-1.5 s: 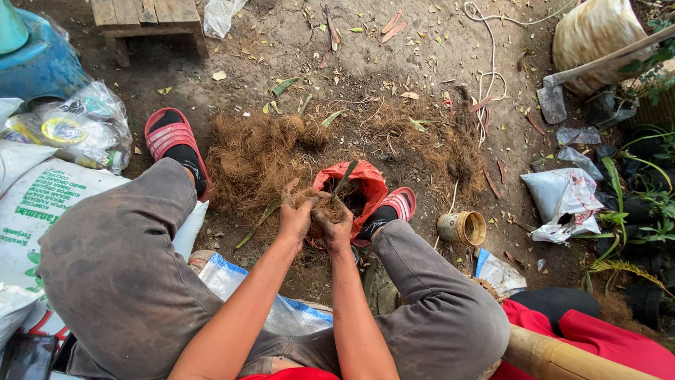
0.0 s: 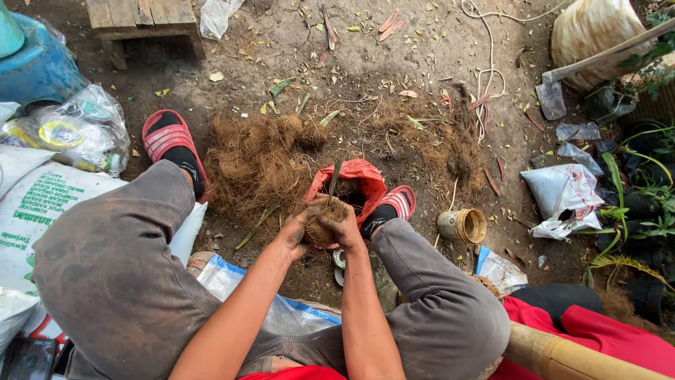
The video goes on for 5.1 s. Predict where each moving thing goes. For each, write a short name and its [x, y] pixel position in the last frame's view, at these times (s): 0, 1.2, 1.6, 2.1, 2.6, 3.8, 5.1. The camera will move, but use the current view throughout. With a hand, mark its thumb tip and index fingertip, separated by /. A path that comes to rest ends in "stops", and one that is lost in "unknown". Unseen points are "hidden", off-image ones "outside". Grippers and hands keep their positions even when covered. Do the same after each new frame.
coconut fiber ball with snake plant leaf: [323, 223] [316, 219] [308, 220] [311, 220] [311, 219] [304, 215] [309, 184]
left hand: [317, 205]/[321, 200] [304, 195]/[309, 191] [298, 201]/[302, 201] [299, 198]/[311, 198] [306, 198]/[307, 198] [302, 203]/[299, 199] [305, 172]/[307, 169]
right hand: [319, 219]/[319, 198] [319, 211]/[320, 197] [308, 210]/[315, 194] [309, 207]/[310, 199] [317, 205]/[315, 202] [313, 207]/[311, 200] [378, 170]/[374, 166]

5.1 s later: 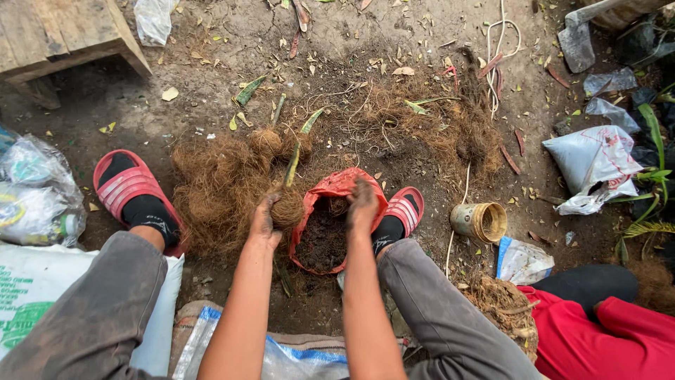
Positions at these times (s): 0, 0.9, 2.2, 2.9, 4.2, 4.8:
coconut fiber ball with snake plant leaf: [286, 208] [286, 204] [336, 284] [341, 278] [321, 259] [303, 314]
left hand: [278, 196]/[281, 190] [276, 196]/[277, 188] [330, 262]/[321, 237] [345, 264]/[335, 246] [316, 245]/[277, 240] [320, 315]/[315, 284]
right hand: [363, 179]/[357, 173] [347, 160]/[360, 165] [363, 294]/[372, 261] [356, 283]/[370, 264] [330, 293]/[327, 301] [348, 244]/[355, 248]

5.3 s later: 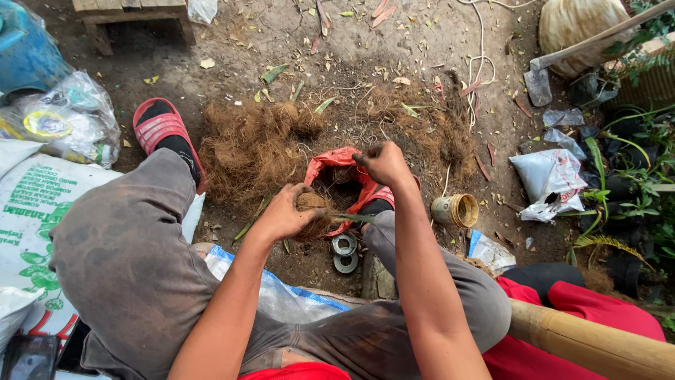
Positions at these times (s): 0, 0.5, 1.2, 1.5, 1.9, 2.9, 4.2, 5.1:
coconut fiber ball with snake plant leaf: [311, 212] [293, 197] [295, 183] [320, 222] [314, 205] [324, 217] [324, 221] [326, 227]
left hand: [322, 215]/[305, 189] [296, 185]/[280, 178] [275, 164]/[269, 166] [322, 204]/[319, 197] [315, 198]/[289, 183] [307, 196]/[315, 197] [333, 227]/[323, 202] [331, 237]/[326, 211]
right hand: [355, 161]/[365, 169] [335, 201]/[332, 216] [297, 253]/[305, 276] [350, 204]/[352, 208] [369, 191]/[371, 204] [309, 234]/[314, 247] [347, 227]/[352, 224] [346, 227]/[347, 230]

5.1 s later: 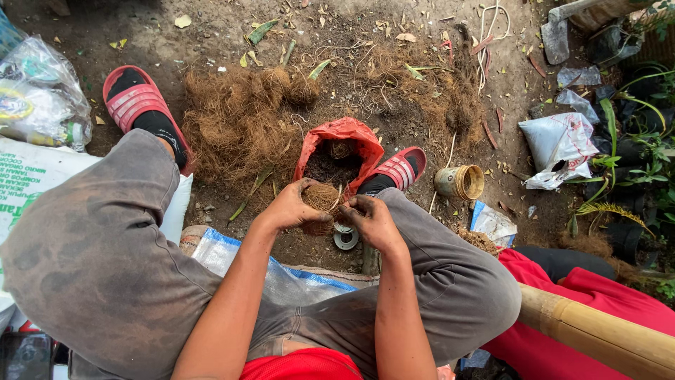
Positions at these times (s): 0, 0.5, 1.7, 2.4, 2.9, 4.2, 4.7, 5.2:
coconut fiber ball with snake plant leaf: [321, 207] [316, 214] [310, 230] [317, 234] [315, 233] [334, 228] [341, 222] [339, 219]
thin piece of twine: [336, 199] [328, 209] [329, 208] [332, 217] [329, 221] [347, 206] [349, 197] [346, 197]
left hand: [326, 218]/[320, 190] [327, 232]/[327, 202] [322, 212]/[333, 216] [323, 233]/[335, 216] [321, 235]/[333, 224] [336, 213]/[341, 202] [340, 205]/[334, 199] [335, 203]/[337, 201]
right hand: [342, 208]/[343, 210] [336, 220]/[336, 215] [329, 220]/[335, 213] [349, 230]/[351, 217] [337, 239]/[335, 213] [358, 211]/[357, 212] [367, 206]/[367, 205] [357, 203]/[358, 204]

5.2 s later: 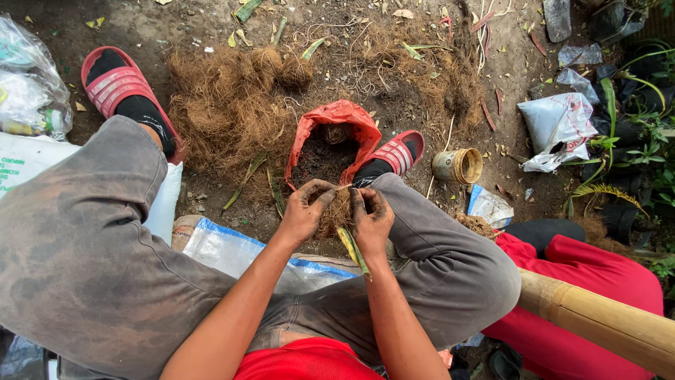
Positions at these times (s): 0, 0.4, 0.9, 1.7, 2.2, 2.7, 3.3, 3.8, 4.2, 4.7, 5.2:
coconut fiber ball with snake plant leaf: [335, 210] [338, 214] [341, 218] [336, 225] [336, 225] [336, 224] [337, 219] [336, 222] [332, 221] [330, 221] [327, 222]
thin piece of twine: [343, 187] [345, 192] [350, 206] [347, 204] hidden hidden [348, 198] [343, 199] [340, 200] [335, 201] [332, 202]
left hand: [332, 194]/[333, 192] [338, 199]/[341, 193] [345, 215]/[344, 211] [347, 218]/[343, 215] [346, 217]/[348, 207] [345, 212]/[342, 208] [345, 207]/[344, 202] [343, 205]/[344, 199] [331, 199]/[336, 194] [334, 190]/[329, 181] [322, 193]/[330, 195]
right hand: [355, 193]/[356, 194] [354, 192]/[352, 197] [353, 193]/[353, 197] [351, 197]/[353, 194] [348, 200]/[350, 197] [346, 207]/[350, 202] [355, 196]/[355, 197] [348, 198]/[347, 197] [347, 199]/[348, 198] [342, 206]/[342, 202] [340, 209]/[343, 205]

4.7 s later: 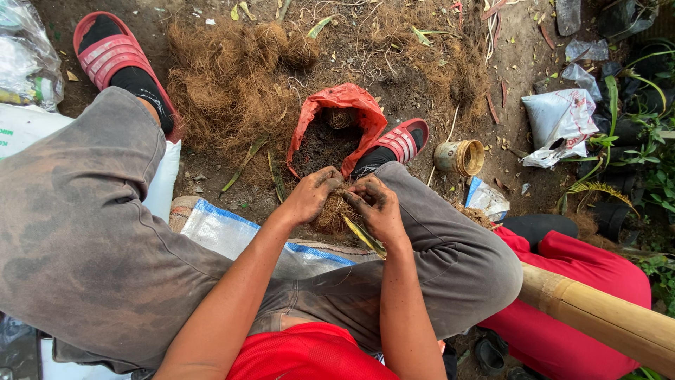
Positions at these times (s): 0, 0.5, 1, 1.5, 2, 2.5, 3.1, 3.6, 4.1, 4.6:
left hand: [340, 179]/[335, 170] [327, 182]/[336, 183] [335, 187]/[337, 186] [337, 192]/[337, 185] [337, 197]/[333, 188] [331, 184]/[333, 186] [333, 190]/[335, 185] [334, 186]/[333, 182] [333, 183]/[332, 180] [336, 191]/[331, 187]

